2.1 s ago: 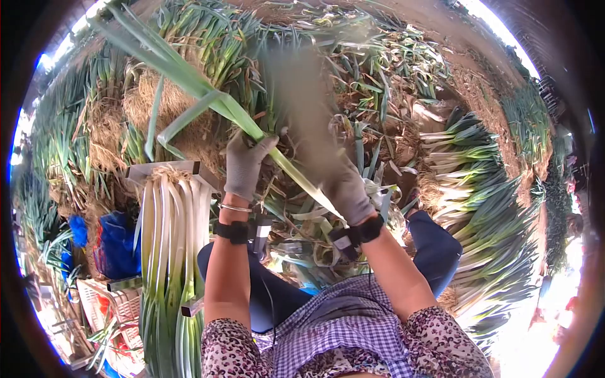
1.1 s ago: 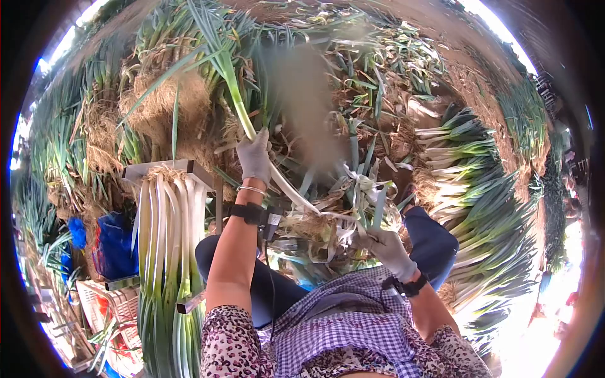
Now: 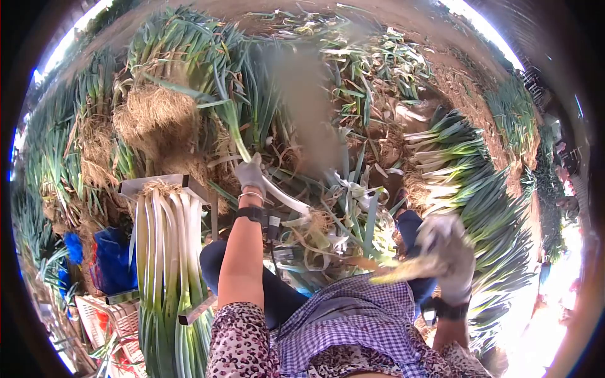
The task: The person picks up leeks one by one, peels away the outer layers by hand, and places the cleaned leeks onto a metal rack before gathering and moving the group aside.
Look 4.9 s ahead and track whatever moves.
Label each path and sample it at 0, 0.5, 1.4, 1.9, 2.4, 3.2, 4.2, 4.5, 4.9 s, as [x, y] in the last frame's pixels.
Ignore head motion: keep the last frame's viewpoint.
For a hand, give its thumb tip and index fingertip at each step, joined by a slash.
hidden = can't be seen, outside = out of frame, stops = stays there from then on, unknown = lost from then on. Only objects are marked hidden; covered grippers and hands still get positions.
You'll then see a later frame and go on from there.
leek with green leaves: [247, 159] [333, 168] hidden [149, 278] hidden hidden hidden hidden hidden
thin leek with green leaves: hidden hidden hidden hidden hidden [316, 117] [278, 164] [270, 166] [240, 167]
left hand: [258, 153]/[259, 161] [364, 175]/[367, 176] unknown
right hand: [437, 243]/[425, 232] [358, 209]/[351, 184] [324, 181]/[313, 180] [318, 210]/[312, 206] [314, 161]/[312, 160] [315, 148]/[313, 148] [333, 251]/[332, 240] [277, 175]/[279, 161] [300, 215]/[306, 210]

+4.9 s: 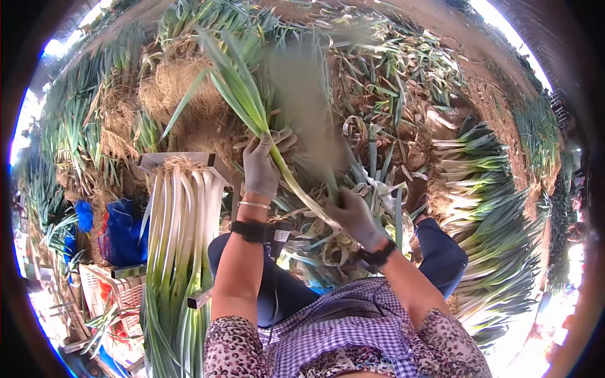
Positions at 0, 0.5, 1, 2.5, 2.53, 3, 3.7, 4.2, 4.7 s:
thin leek with green leaves: [273, 151] [299, 161] [297, 164] [297, 152] [297, 152] [307, 158] [257, 148] [242, 143] [284, 134]
left hand: [266, 132]/[279, 133] [283, 142]/[297, 134] [288, 148]/[295, 142] [286, 139]/[305, 133] [287, 140]/[306, 134] [302, 147]/[317, 150] [236, 131]/[254, 119] [225, 131]/[239, 119] [275, 121]/[290, 119]
right hand: [329, 208]/[335, 204] [305, 185]/[308, 166] [295, 166]/[301, 152] [308, 186]/[318, 184] [309, 187]/[318, 184] [317, 187]/[310, 188] [355, 222]/[359, 217] [351, 213]/[350, 208] [321, 215]/[318, 215]

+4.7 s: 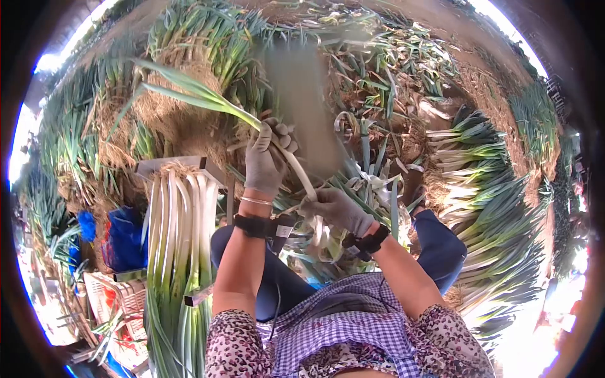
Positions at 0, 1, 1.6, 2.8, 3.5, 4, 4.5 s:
thin leek with green leaves: [266, 132] [233, 99] [200, 122] [513, 306] hidden hidden hidden
thick leek with green leaves: hidden hidden hidden hidden hidden [320, 101] [343, 132]
left hand: [255, 120]/[270, 118] [218, 80]/[229, 80] [198, 105]/[202, 104] [415, 190]/[414, 187] [279, 147]/[288, 149] [268, 146]/[277, 150] [298, 152]/[307, 151]
right hand: [307, 210]/[305, 209] [335, 197]/[329, 193] [360, 227]/[352, 216] [503, 300]/[506, 298] [324, 151]/[324, 149] [319, 131]/[316, 128] [354, 187]/[355, 180]

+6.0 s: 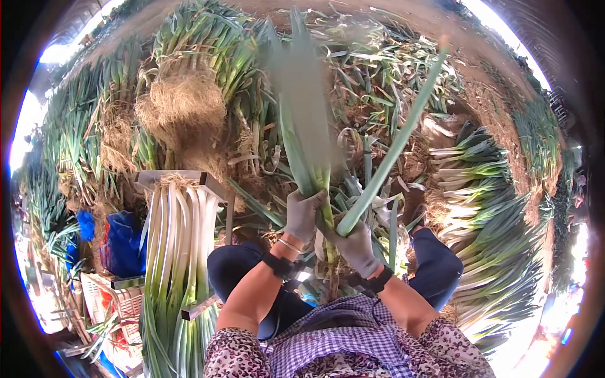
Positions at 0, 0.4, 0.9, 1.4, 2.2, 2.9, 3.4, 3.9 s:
thick leek with green leaves: [320, 184] [283, 158] [287, 183] [252, 190] [231, 181] [260, 174] [236, 184] [258, 156]
left hand: [319, 187]/[322, 185] [285, 162]/[292, 155] [283, 164]/[297, 158] [253, 170]/[260, 168] [229, 167]/[228, 164] [257, 169]/[265, 160] [228, 168]/[249, 159] [274, 145]/[280, 152]
right hand: [323, 237]/[332, 231] [348, 231]/[354, 211] [296, 202]/[298, 181] [350, 248]/[354, 233] [363, 239]/[360, 230] [283, 205]/[291, 199] [334, 251]/[341, 250] [320, 246]/[320, 233]

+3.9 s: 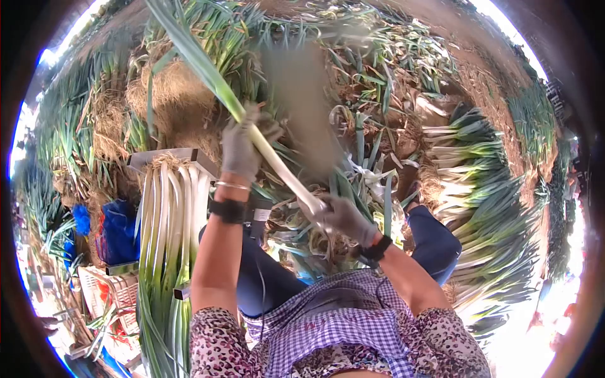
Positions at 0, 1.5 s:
thick leek with green leaves: [247, 124] [296, 112]
left hand: [263, 110]/[269, 118] [304, 107]/[323, 103]
right hand: [312, 215]/[312, 203] [382, 180]/[372, 163]

